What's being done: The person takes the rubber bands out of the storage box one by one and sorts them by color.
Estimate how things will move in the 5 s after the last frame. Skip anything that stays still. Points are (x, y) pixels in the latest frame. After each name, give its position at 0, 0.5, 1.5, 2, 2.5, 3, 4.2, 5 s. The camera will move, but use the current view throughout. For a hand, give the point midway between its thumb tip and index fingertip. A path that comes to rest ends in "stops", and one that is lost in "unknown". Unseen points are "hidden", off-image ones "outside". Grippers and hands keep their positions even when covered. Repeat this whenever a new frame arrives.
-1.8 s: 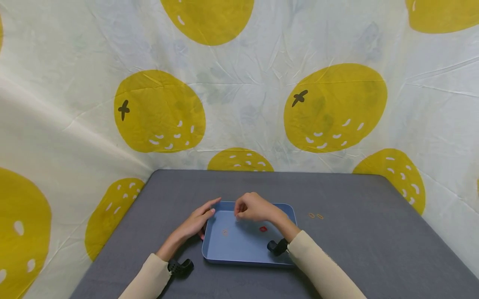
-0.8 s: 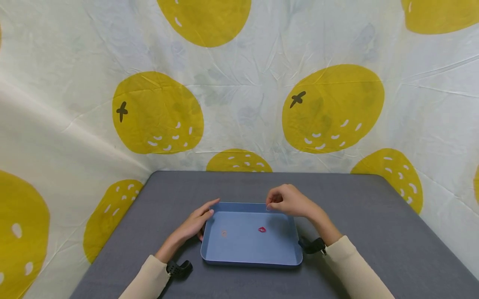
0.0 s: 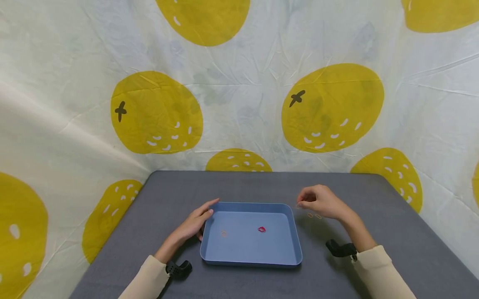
orange rubber band: (297, 207) (305, 206) (327, 212) (327, 216) stops
right hand: (304, 207) (312, 206) (334, 212) (333, 217) (333, 218) (334, 218) (333, 217) (328, 209)

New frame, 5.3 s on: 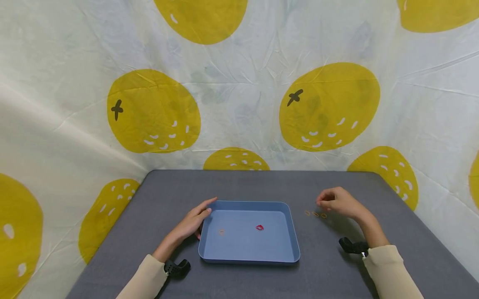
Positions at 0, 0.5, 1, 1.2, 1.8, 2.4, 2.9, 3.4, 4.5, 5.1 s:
right hand: (322, 205) (320, 205) (318, 206) (318, 205) (316, 207) (315, 207) (313, 206) (309, 207) (274, 208) (238, 219)

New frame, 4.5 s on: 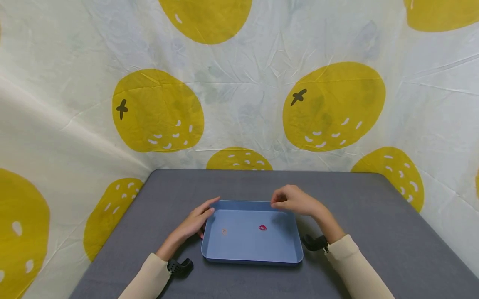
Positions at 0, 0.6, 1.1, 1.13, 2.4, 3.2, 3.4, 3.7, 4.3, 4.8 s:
right hand: (277, 208) (241, 218) (227, 229) (227, 229) (228, 232) (230, 229) (230, 228) (231, 228) (234, 226) (235, 225)

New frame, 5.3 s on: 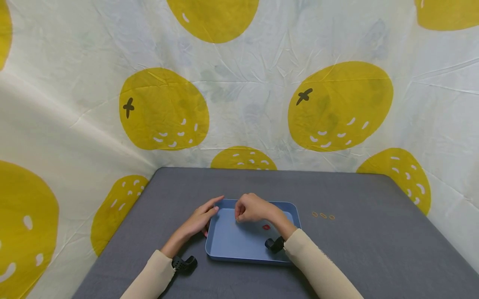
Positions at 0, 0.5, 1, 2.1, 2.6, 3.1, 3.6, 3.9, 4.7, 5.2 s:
orange rubber band: (237, 223) (248, 218) (266, 211) (329, 211) (339, 217) stops
right hand: (242, 222) (253, 217) (271, 211) (336, 209) (345, 217) (346, 217) (347, 215) (342, 209) (318, 203) (288, 207)

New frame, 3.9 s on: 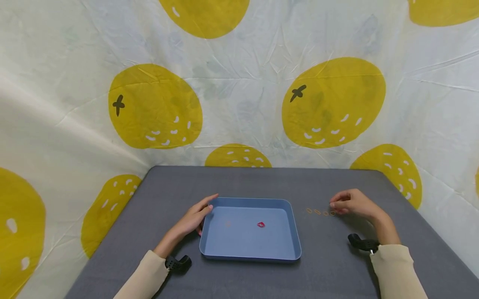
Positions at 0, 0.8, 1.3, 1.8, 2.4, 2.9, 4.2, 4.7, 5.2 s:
pale orange rubber band: (228, 223) (228, 223) (228, 223) (228, 223) (228, 223) (228, 223) (240, 216) (257, 206) (278, 205)
right hand: (336, 205) (312, 200) (283, 204) (252, 211) (234, 220) (231, 224) (244, 214) (261, 207) (283, 205)

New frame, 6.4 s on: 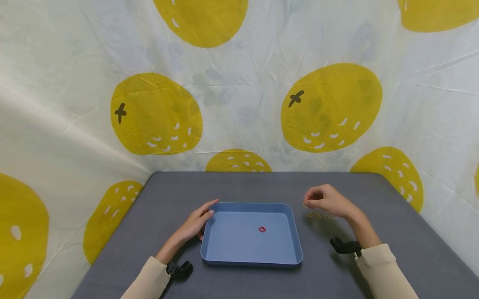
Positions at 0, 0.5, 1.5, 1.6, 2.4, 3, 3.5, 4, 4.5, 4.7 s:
pale orange rubber band: (305, 206) (312, 206) (325, 203) (326, 203) (332, 208) (332, 212) (341, 215) stops
right hand: (311, 206) (319, 205) (331, 201) (332, 201) (338, 207) (339, 209) (348, 215) (348, 218) (343, 209) (340, 206)

